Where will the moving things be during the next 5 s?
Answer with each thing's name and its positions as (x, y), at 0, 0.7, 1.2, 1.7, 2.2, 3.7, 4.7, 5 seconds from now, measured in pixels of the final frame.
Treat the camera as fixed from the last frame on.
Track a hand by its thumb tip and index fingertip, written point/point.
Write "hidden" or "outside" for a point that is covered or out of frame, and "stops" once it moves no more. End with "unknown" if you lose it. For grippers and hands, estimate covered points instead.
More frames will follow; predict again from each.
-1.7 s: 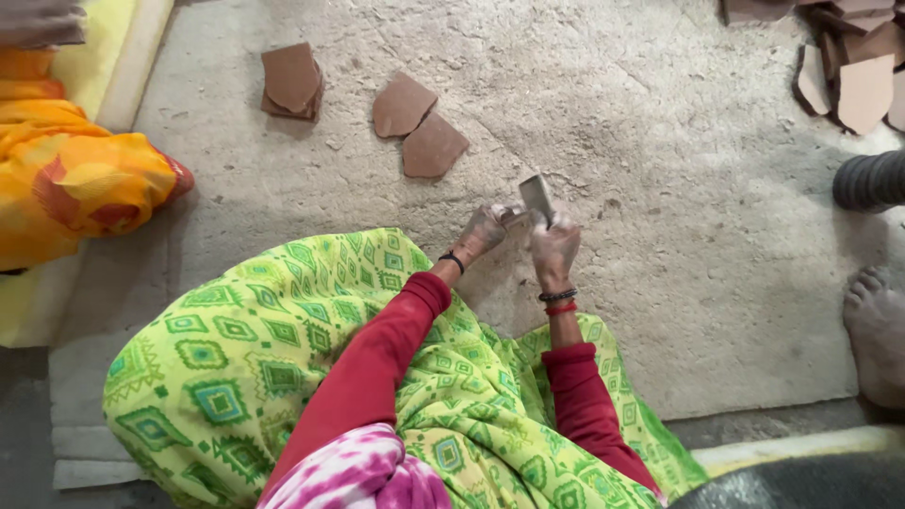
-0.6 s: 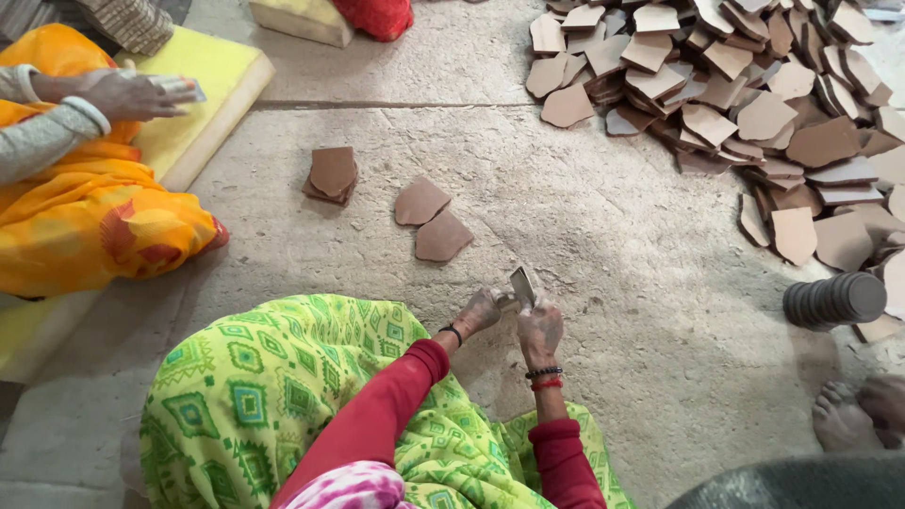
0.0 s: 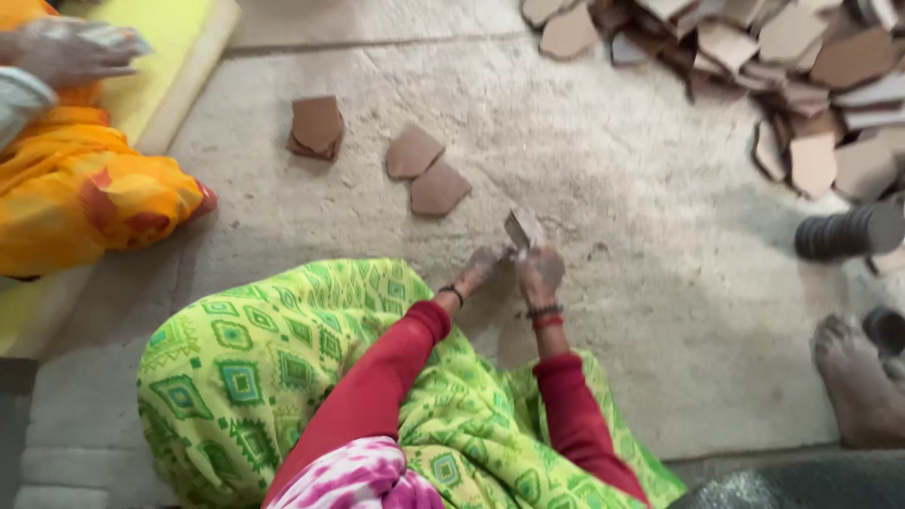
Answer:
grey sanding pad: (520, 233) (531, 248) (521, 243) (516, 239) (564, 243) (529, 244) (523, 251) (509, 258)
left hand: (522, 243)/(538, 230) (500, 255)/(515, 246) (507, 255)/(523, 254) (504, 250)/(520, 244) (496, 253)/(501, 255) (499, 263)/(507, 255) (494, 255)/(495, 253) (498, 264)/(496, 263)
right hand: (521, 238)/(527, 242) (537, 257)/(537, 246) (528, 246)/(530, 227) (524, 242)/(522, 222) (565, 257)/(565, 251) (529, 246)/(530, 243) (515, 261)/(519, 266) (518, 252)/(522, 258)

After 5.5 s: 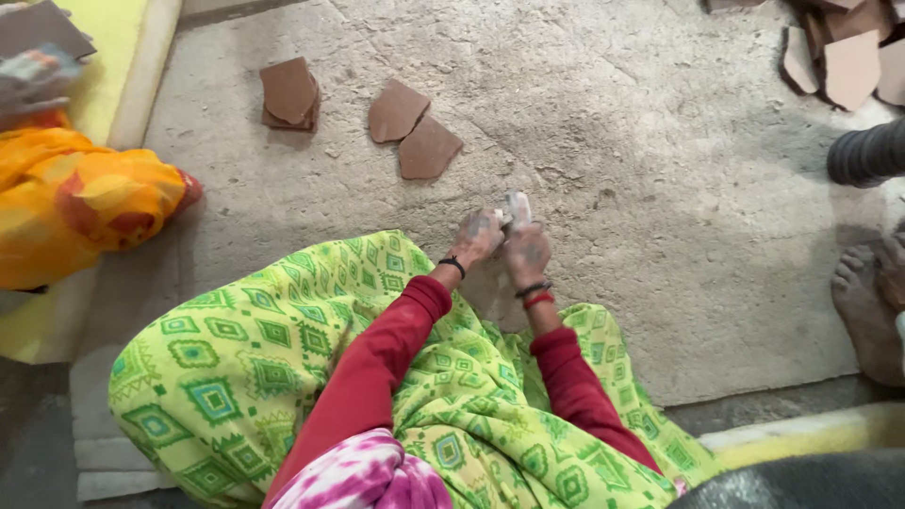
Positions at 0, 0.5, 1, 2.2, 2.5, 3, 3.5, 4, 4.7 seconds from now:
grey sanding pad: (512, 211) (525, 208) (530, 207) (520, 192) (555, 218) (513, 192) (538, 205) (526, 206) (516, 188)
left hand: (505, 226)/(501, 222) (502, 222)/(500, 219) (501, 222)/(502, 222) (498, 213)/(500, 211) stops
right hand: (516, 219)/(524, 223) (516, 228)/(518, 230) (533, 204)/(536, 197) (530, 193)/(529, 180) (553, 211)/(550, 212) (517, 197)/(520, 200) (534, 207)/(540, 208) (533, 209)/(534, 198) (523, 194)/(525, 185)

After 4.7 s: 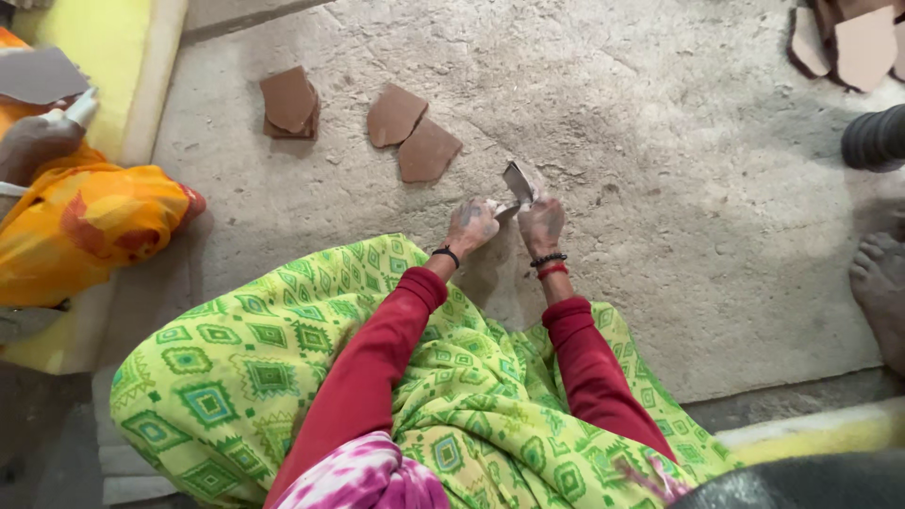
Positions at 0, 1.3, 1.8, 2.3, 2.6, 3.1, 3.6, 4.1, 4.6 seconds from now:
grey sanding pad: (519, 185) (522, 190) (527, 181) (524, 196) (525, 197) (530, 203) (543, 203) (525, 191) (532, 186)
right hand: (526, 190)/(528, 181) (522, 194)/(529, 193) (520, 184)/(520, 198) (522, 191)/(523, 196) (537, 205)/(534, 196) (531, 200)/(540, 201) (548, 212)/(563, 193) (530, 203)/(532, 198) (533, 191)/(535, 203)

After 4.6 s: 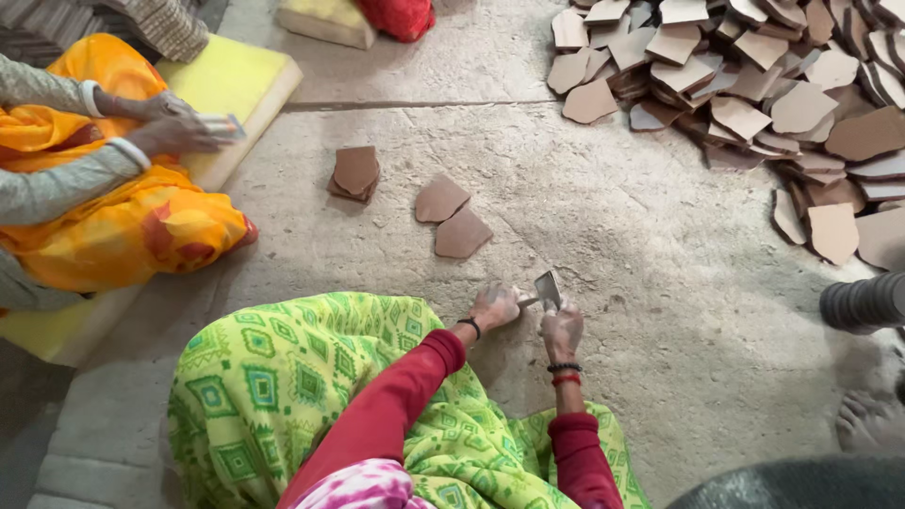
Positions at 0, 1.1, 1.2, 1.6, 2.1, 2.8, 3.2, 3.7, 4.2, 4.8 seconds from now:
grey sanding pad: (547, 291) (566, 293) (556, 301) (540, 299) (539, 297) (547, 310) (541, 313) (533, 297) (538, 303) (531, 294)
left hand: (517, 297)/(519, 297) (519, 304)/(517, 306) (517, 313)/(518, 310) (518, 307)/(519, 307) (518, 305)/(519, 304) (519, 304)/(519, 299) (517, 308)/(519, 305) (510, 318)/(513, 313) (509, 311)/(512, 312) (516, 324)/(515, 308)
right hand: (548, 295)/(547, 306) (554, 301)/(557, 307) (544, 309)/(544, 314) (536, 307)/(535, 290) (530, 297)/(536, 295) (535, 283)/(544, 268) (535, 293)/(556, 289) (522, 284)/(545, 277) (531, 287)/(554, 278) (523, 285)/(545, 273)

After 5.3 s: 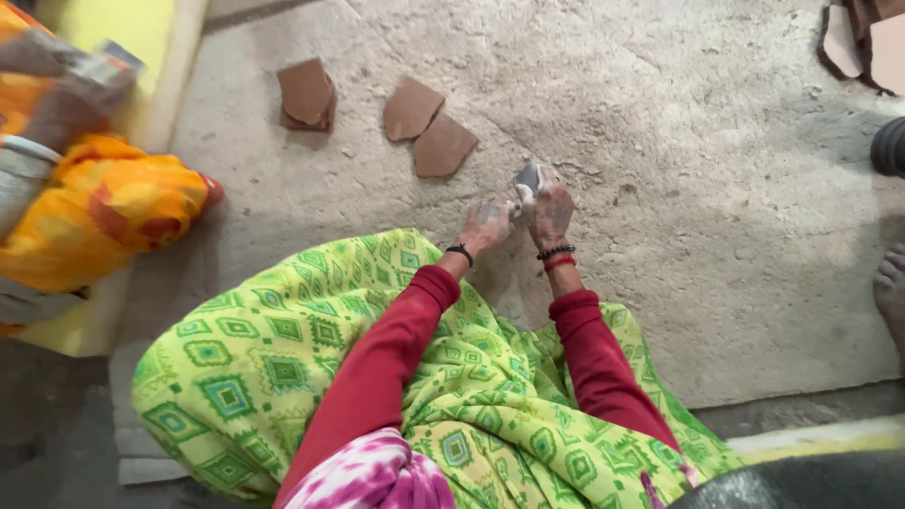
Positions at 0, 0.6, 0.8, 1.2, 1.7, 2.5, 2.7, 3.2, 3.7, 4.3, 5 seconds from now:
grey sanding pad: (529, 181) (542, 201) (557, 197) (562, 209) (545, 198) (540, 188) (558, 213) (545, 191) (585, 217) (557, 197) (551, 185)
left hand: (519, 219)/(514, 209) (509, 216)/(508, 216) (514, 218)/(508, 214) (511, 218)/(507, 217) (508, 215)/(512, 216) (509, 211)/(507, 215) (509, 210)/(511, 212) (512, 210)/(502, 214) (513, 206)/(517, 203) (514, 201)/(503, 200) (544, 209)/(543, 210)
right hand: (515, 181)/(538, 161) (535, 193)/(563, 178) (539, 187)/(564, 176) (551, 202)/(579, 188) (536, 192)/(558, 172) (527, 186)/(550, 162) (547, 207)/(569, 186) (532, 180)/(554, 160) (573, 204)/(595, 195) (546, 180)/(564, 175) (538, 191)/(545, 190)

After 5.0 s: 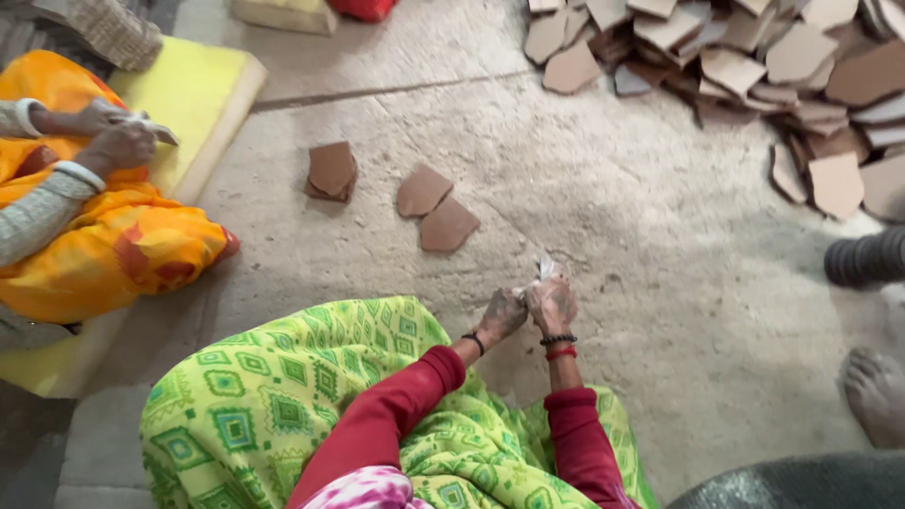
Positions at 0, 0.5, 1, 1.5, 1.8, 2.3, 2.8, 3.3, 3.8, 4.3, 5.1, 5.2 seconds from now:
brown clay tile: (520, 296) (527, 291) (516, 293) (509, 303) (504, 308) (487, 313) (498, 306) stops
grey sanding pad: (544, 273) (542, 266) (526, 268) (529, 282) (522, 292) (503, 292) (521, 295) (533, 296) (518, 268) (526, 264) (531, 290) (528, 282)
left hand: (537, 294)/(537, 295) (532, 294)/(532, 293) (524, 295)/(542, 280) (530, 309)/(533, 308) (504, 314)/(532, 300) (505, 309)/(517, 310) (507, 314)/(516, 296) (506, 296)/(521, 289) (512, 306)/(520, 291) (509, 298)/(526, 289) stops
right hand: (532, 277)/(539, 277) (524, 269)/(525, 284) (512, 265)/(522, 283) (525, 274)/(546, 269) (509, 289)/(514, 302) (495, 281)/(502, 274) (508, 266)/(498, 277) (523, 278)/(548, 266) (503, 261)/(530, 245) (513, 259)/(544, 241) (525, 277)/(556, 264) (515, 266)/(548, 249)

